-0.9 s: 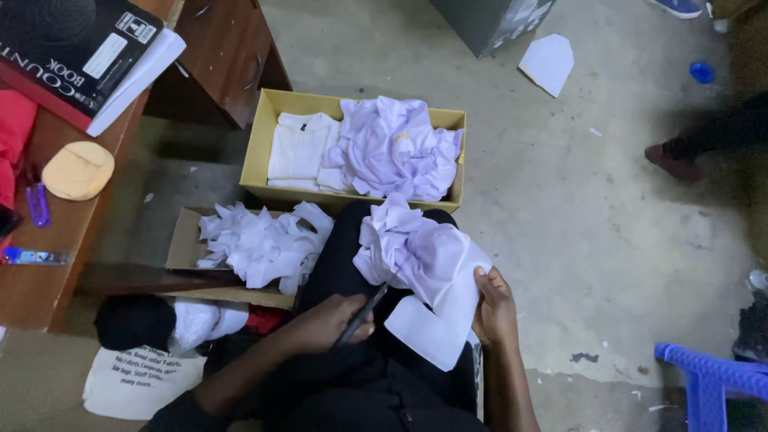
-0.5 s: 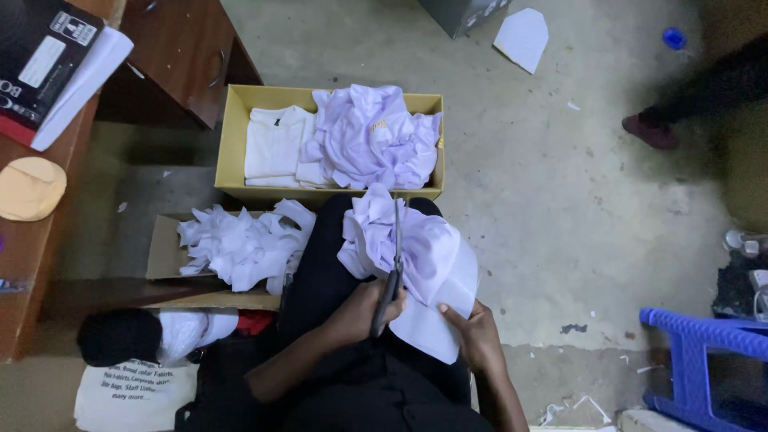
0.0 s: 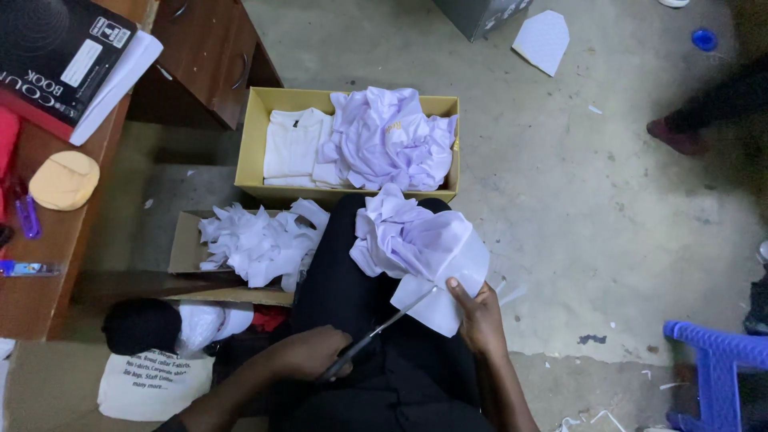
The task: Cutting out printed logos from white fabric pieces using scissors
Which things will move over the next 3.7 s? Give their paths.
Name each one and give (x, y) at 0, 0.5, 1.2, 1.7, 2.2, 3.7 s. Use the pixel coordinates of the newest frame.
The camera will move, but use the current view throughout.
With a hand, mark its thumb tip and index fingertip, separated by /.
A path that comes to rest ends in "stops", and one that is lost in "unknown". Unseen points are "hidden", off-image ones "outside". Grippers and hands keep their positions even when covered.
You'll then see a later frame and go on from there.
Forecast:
black-handled scissors: (376, 332) (383, 316) (378, 310) stops
lavender-white fabric piece with white backing: (426, 254) (413, 259) (408, 262) (400, 261) (398, 261) (395, 254)
left hand: (344, 370)/(335, 369) (361, 357)/(350, 348) (338, 342)/(338, 340) (360, 350)/(347, 346) stops
right hand: (451, 279)/(458, 290) (417, 301)/(419, 305) (433, 291)/(438, 290) (416, 303)/(413, 301) (398, 318)/(406, 322) (407, 304)/(413, 310)

